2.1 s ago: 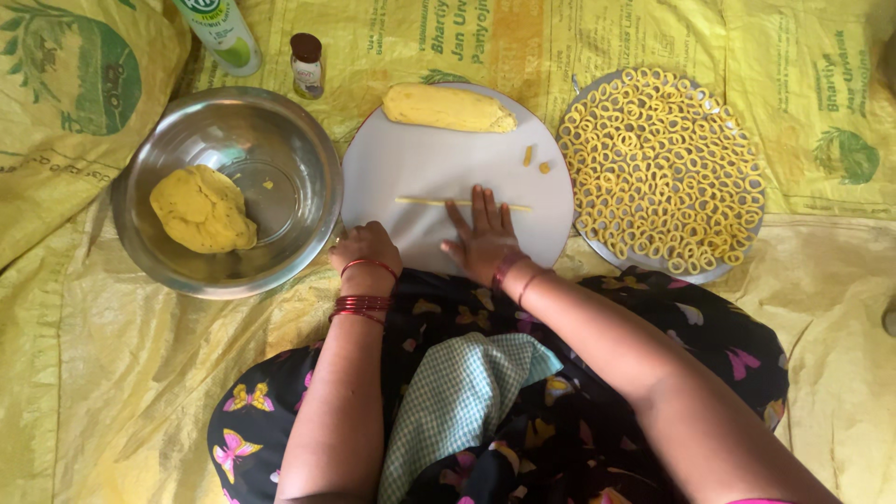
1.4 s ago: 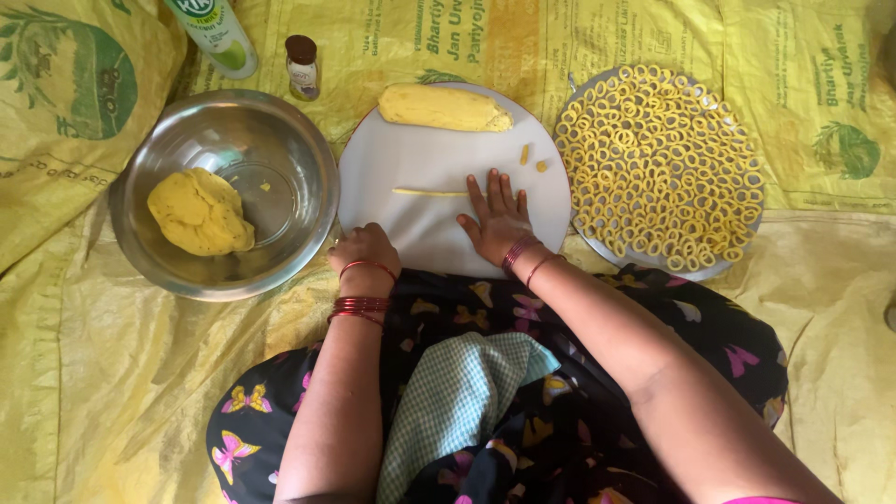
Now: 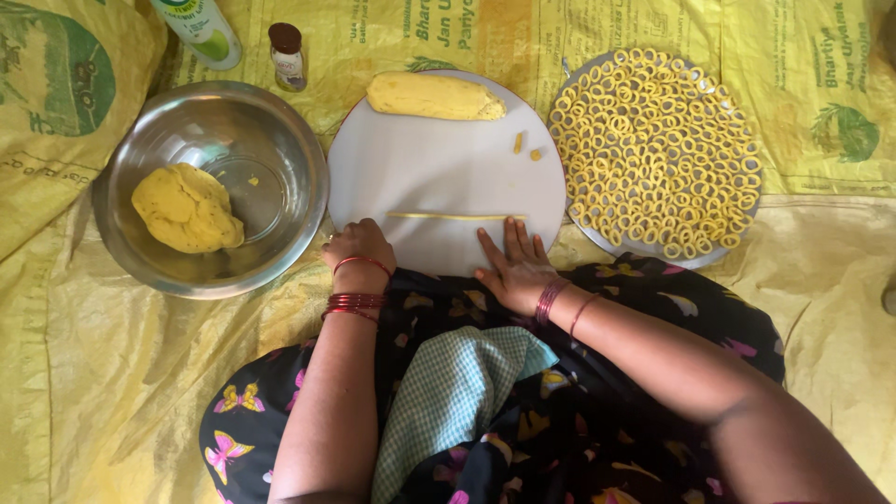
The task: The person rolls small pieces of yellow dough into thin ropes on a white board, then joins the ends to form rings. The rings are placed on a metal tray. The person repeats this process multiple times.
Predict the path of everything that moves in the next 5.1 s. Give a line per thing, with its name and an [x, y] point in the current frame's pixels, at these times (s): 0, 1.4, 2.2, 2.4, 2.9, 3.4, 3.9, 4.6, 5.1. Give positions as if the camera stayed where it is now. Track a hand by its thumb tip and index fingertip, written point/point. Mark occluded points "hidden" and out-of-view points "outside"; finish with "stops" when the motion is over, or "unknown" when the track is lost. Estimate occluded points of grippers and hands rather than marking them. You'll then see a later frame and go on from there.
long thin yellow dough rope: [456, 217] [433, 218] [415, 222] [418, 222] [422, 227] [426, 224] stops
small yellow dough piece: hidden hidden [479, 240] [482, 242] [495, 231] [496, 230] [497, 228] [498, 222] [497, 220]
left hand: [376, 245]/[370, 242] [455, 254]/[458, 223] [454, 242]/[459, 229] [458, 242]/[462, 230] [432, 233]/[431, 218] stops
right hand: [478, 273]/[483, 229] [474, 228]/[473, 228] [479, 225]/[470, 223] [483, 223]/[474, 218] [528, 206]/[524, 191] [472, 265]/[491, 218] [471, 281]/[492, 236] [463, 279]/[472, 230] [473, 233]/[488, 186]

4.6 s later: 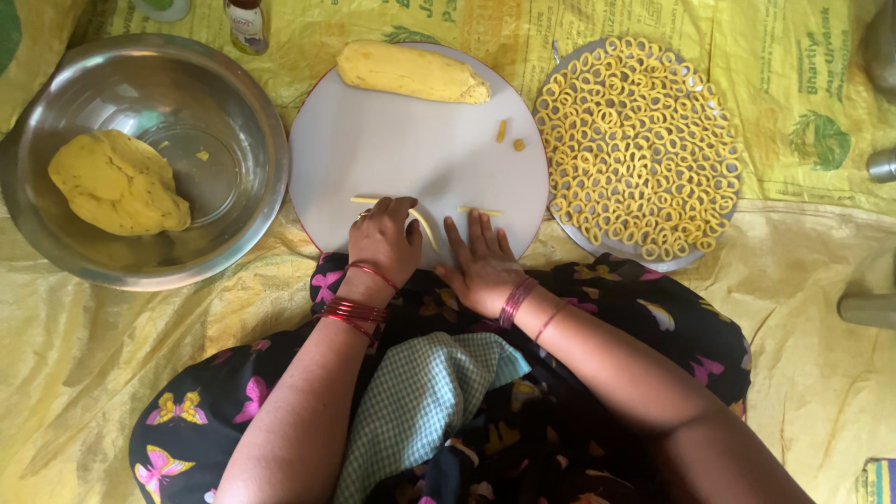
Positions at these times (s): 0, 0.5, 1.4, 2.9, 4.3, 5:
small yellow dough piece: [482, 211] [481, 209] [479, 205] [479, 220] [455, 195] [453, 204]
left hand: [415, 224]/[413, 204] [415, 224]/[414, 204] [421, 222]/[419, 202] [425, 222]/[422, 203] [444, 229]/[448, 225] [435, 215]/[445, 225]
right hand: [441, 269]/[453, 218] [455, 221]/[473, 172] [447, 263]/[457, 211] [467, 273]/[457, 231] [481, 198]/[478, 185] [471, 211]/[468, 199]

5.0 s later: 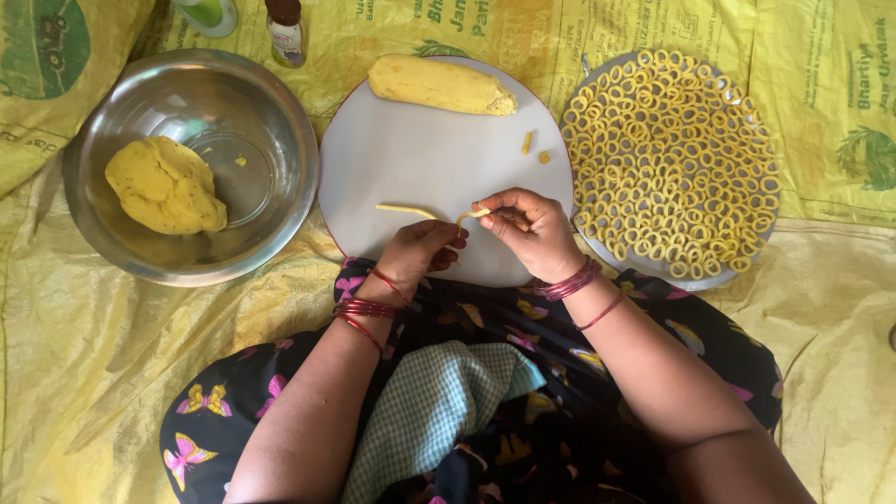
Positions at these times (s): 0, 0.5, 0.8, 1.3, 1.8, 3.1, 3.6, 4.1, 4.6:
small yellow dough piece: [469, 214] [459, 220] [464, 222] [468, 241] [467, 240] [471, 243] [472, 236] stops
left hand: [451, 225]/[462, 235] [453, 223]/[461, 221] [457, 228]/[465, 225] [460, 238]/[469, 250] [454, 224]/[461, 249] [463, 239]/[468, 245] [451, 225]/[462, 240] [464, 242]/[468, 243] [456, 230]/[466, 236]
right hand: [485, 220]/[482, 209] [465, 240]/[470, 227] [464, 242]/[476, 231] [469, 251]/[468, 220] [462, 255]/[453, 223] [478, 238]/[469, 229] [483, 232]/[471, 213] [484, 216]/[475, 204] [483, 227]/[470, 222]

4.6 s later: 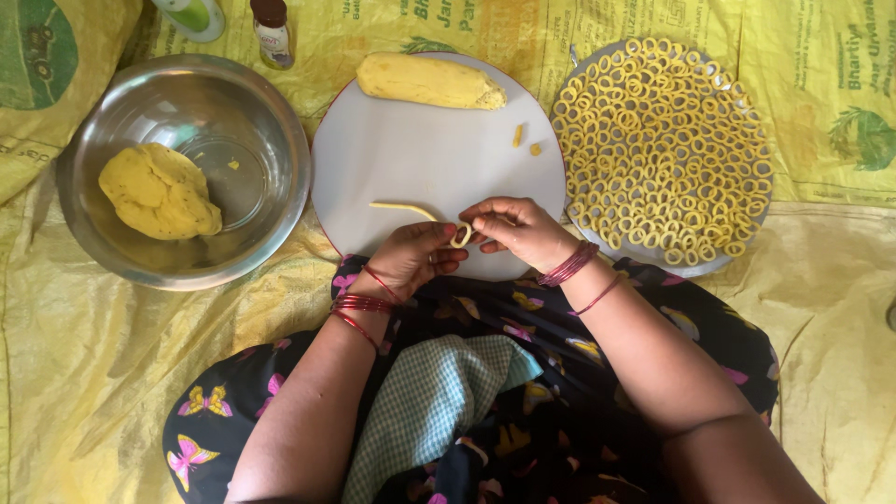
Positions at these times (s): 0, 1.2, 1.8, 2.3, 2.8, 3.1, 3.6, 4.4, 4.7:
long thin yellow dough rope: [419, 210] [419, 210] [419, 210] [419, 210] [419, 210] [419, 210] [420, 211] [391, 228] [400, 203]
small yellow dough piece: [461, 234] [464, 232] [462, 231] [461, 237] [464, 235] [503, 192] [510, 183] stops
left hand: [450, 227]/[461, 233] [456, 233]/[462, 237] [439, 217]/[450, 226] [452, 231]/[463, 234] [454, 227]/[462, 230] [429, 208]/[434, 207] [396, 222]/[390, 191] [375, 222]/[371, 211] [371, 211]/[368, 204]
right hand: [478, 223]/[464, 219] [474, 229]/[462, 204] [476, 228]/[464, 202] [475, 234]/[460, 204] [478, 228]/[465, 202] [512, 192]/[510, 170] [452, 256]/[466, 248] [428, 292]/[444, 241] [428, 222]/[453, 174]

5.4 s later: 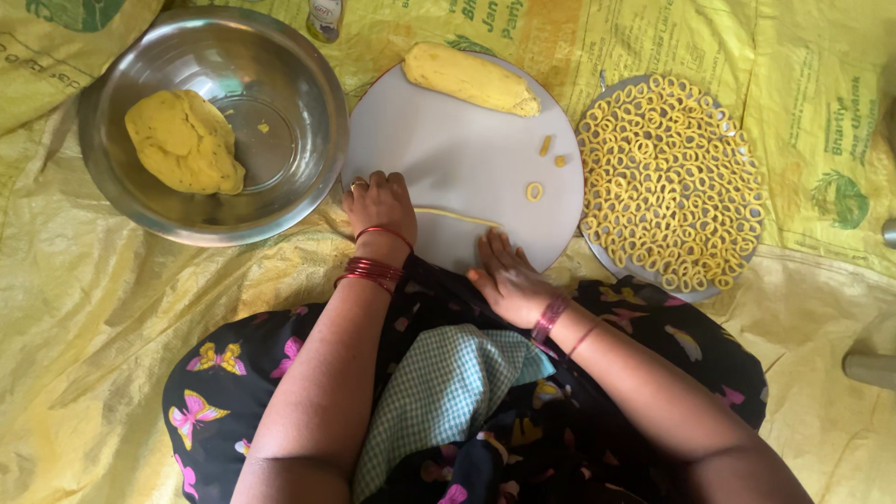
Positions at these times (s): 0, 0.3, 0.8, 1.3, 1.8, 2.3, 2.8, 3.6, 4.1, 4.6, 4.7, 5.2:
long thin yellow dough rope: [451, 214] [445, 215] [450, 214] [445, 177] [448, 200] [444, 191] [443, 177] [436, 185] [428, 184] [433, 166] [434, 159] [436, 193]
left hand: [394, 196]/[392, 191] [394, 197]/[391, 190] [395, 196]/[391, 188] [395, 195]/[390, 187] [394, 196]/[387, 185] [386, 191]/[380, 185] [352, 176]/[346, 171] [352, 179]/[345, 173] [348, 178]/[339, 169] [356, 181]/[341, 169] stops
right hand: [474, 272]/[485, 238] [460, 211]/[486, 169] [466, 280]/[472, 233] [449, 205]/[468, 159] [441, 250]/[455, 201] [445, 234]/[456, 187] [429, 210]/[442, 166] [409, 226]/[423, 178] [410, 232]/[414, 180] [388, 187]/[393, 138] [385, 178]/[393, 128] [393, 250]/[389, 208]

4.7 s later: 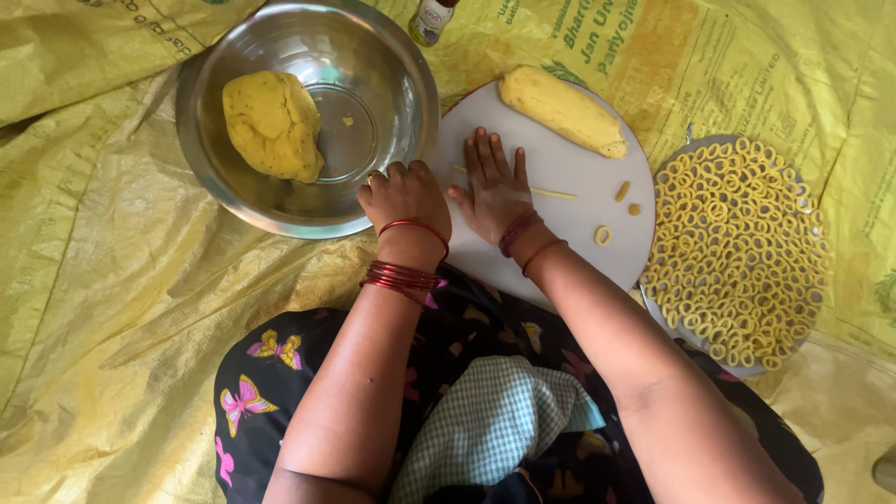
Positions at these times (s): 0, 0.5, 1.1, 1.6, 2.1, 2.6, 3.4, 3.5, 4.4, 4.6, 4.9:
long thin yellow dough rope: [512, 185] [510, 221] [513, 207] [508, 219] [505, 223] [498, 221] [472, 217] [477, 217] [462, 214] stops
left hand: [434, 193]/[413, 177] [431, 196]/[413, 176] [433, 186]/[418, 177] [443, 195]/[441, 190] [486, 242]/[484, 231] [489, 240]/[496, 225] [521, 255]/[518, 225] [529, 255]/[531, 225] [524, 245]/[524, 241] [521, 233]/[524, 236] [521, 232]/[523, 238]
right hand: [452, 191]/[471, 143] [446, 266]/[451, 223] [450, 229]/[446, 183] [582, 228]/[581, 215] [511, 238]/[512, 224] [516, 235]/[516, 227] [555, 214]/[546, 210] [557, 213]/[549, 207] [548, 232]/[536, 222] [552, 229]/[538, 219] [544, 234]/[537, 222]

